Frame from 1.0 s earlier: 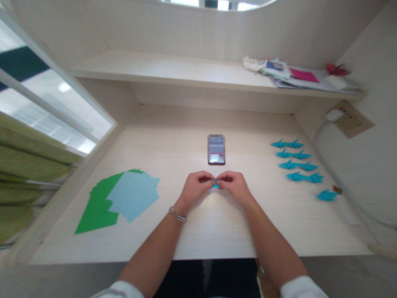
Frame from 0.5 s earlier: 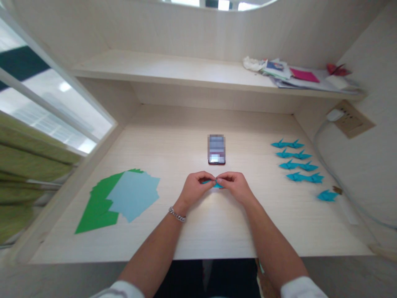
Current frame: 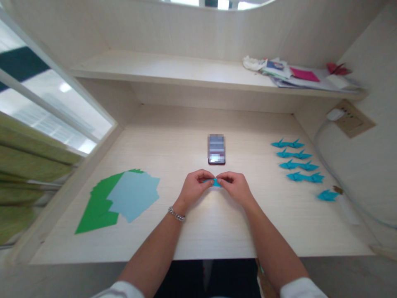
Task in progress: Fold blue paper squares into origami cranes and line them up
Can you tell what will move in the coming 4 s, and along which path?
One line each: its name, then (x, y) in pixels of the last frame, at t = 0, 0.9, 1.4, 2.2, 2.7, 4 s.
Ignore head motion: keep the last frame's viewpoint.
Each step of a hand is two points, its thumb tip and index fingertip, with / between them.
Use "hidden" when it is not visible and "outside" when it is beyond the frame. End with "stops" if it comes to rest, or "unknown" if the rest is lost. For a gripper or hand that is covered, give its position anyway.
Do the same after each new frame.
blue folded origami paper: (215, 182) (215, 185) (216, 183) (218, 172) stops
right hand: (219, 181)/(217, 179) (218, 183)/(218, 179) (220, 180)/(219, 176) (223, 173)/(221, 171) (221, 174)/(221, 172) (219, 176)/(218, 175)

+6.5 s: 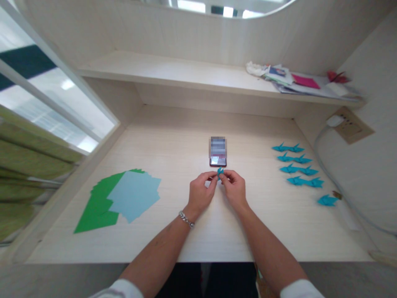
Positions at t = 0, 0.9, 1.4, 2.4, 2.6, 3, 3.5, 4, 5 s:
blue folded origami paper: (220, 172) (218, 180) (220, 185) (219, 188) (219, 189) (219, 188) (219, 189) (217, 186) (232, 171)
left hand: (217, 178)/(218, 175) (218, 180)/(216, 173) (222, 183)/(218, 177) (223, 187)/(217, 177) (223, 187)/(218, 178) (222, 185)/(218, 178) (223, 186)/(218, 180) (221, 184)/(215, 176) (219, 183)/(217, 182)
right hand: (222, 175)/(220, 173) (219, 178)/(219, 176) (220, 177)/(220, 177) (219, 180)/(223, 175) (220, 180)/(224, 175) (222, 178)/(226, 174) (223, 177)/(227, 174) (220, 177)/(221, 177) (238, 167)/(237, 171)

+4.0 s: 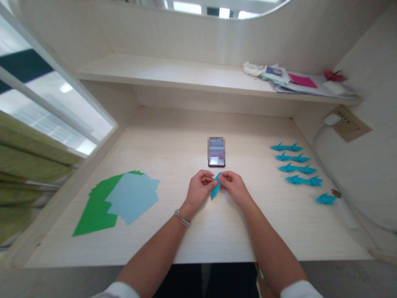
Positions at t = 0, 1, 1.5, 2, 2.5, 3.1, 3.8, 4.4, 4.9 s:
blue folded origami paper: (216, 186) (230, 171) (214, 175) (216, 175) (217, 181) (217, 184) stops
left hand: (220, 184)/(213, 177) (218, 183)/(216, 182) (212, 174)/(210, 174) (216, 180)/(213, 175) (217, 182)/(215, 180) stops
right hand: (218, 178)/(220, 177) (236, 167)/(235, 171) (216, 180)/(219, 177) (218, 179)/(220, 174) (219, 182)/(219, 180) (221, 184)/(219, 181) (219, 185)/(220, 181) (218, 184)/(221, 181) (216, 184)/(223, 181)

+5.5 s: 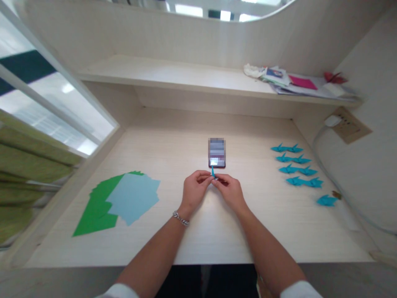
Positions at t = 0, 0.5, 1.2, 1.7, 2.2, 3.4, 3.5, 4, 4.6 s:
blue folded origami paper: (213, 175) (216, 180) (217, 189) (216, 187) (217, 191) (216, 185) (216, 185) (214, 179) (214, 174)
left hand: (213, 179)/(211, 175) (216, 183)/(215, 179) (215, 186)/(216, 184) (216, 184)/(215, 180) (218, 186)/(215, 182) (215, 183)/(216, 184) (215, 184)/(216, 185) (215, 181)/(212, 175) (215, 181)/(213, 179)
right hand: (215, 182)/(213, 176) (218, 181)/(216, 181) (222, 182)/(220, 182) (219, 184)/(219, 181) (219, 186)/(222, 184) (217, 182)/(216, 182) (218, 182)/(217, 183) (219, 179)/(219, 178) (216, 183)/(216, 178)

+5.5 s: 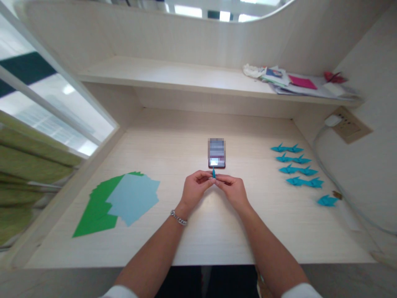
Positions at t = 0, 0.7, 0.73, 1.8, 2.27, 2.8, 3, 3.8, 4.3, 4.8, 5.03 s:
blue folded origami paper: (214, 174) (216, 176) (216, 176) (217, 182) (219, 185) (218, 185) (215, 180) (216, 183) (217, 185) (215, 182) (215, 180)
left hand: (215, 181)/(212, 178) (216, 180)/(215, 178) (216, 180)/(215, 178) (217, 184)/(213, 178) (220, 186)/(216, 179) (220, 188)/(214, 179) (217, 183)/(213, 176) stops
right hand: (216, 181)/(214, 177) (217, 180)/(217, 178) (217, 180)/(217, 178) (217, 182)/(217, 180) (219, 180)/(219, 182) (221, 177)/(219, 177) (219, 179)/(218, 177) (219, 182)/(217, 178) (219, 184)/(219, 183) (220, 184)/(216, 183) (219, 183)/(214, 181)

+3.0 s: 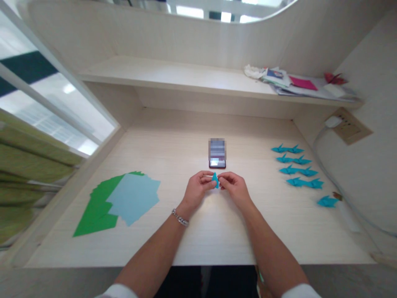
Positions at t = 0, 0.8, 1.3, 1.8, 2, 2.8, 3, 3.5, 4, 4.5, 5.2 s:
left hand: (217, 183)/(214, 176) (216, 181)/(218, 178) (218, 184)/(219, 181) (217, 183)/(216, 179) (216, 181)/(214, 177) (215, 178)/(209, 175) (215, 179)/(210, 175) (215, 180)/(209, 174) (214, 178)/(206, 174) (218, 181)/(212, 174) (218, 184)/(217, 183)

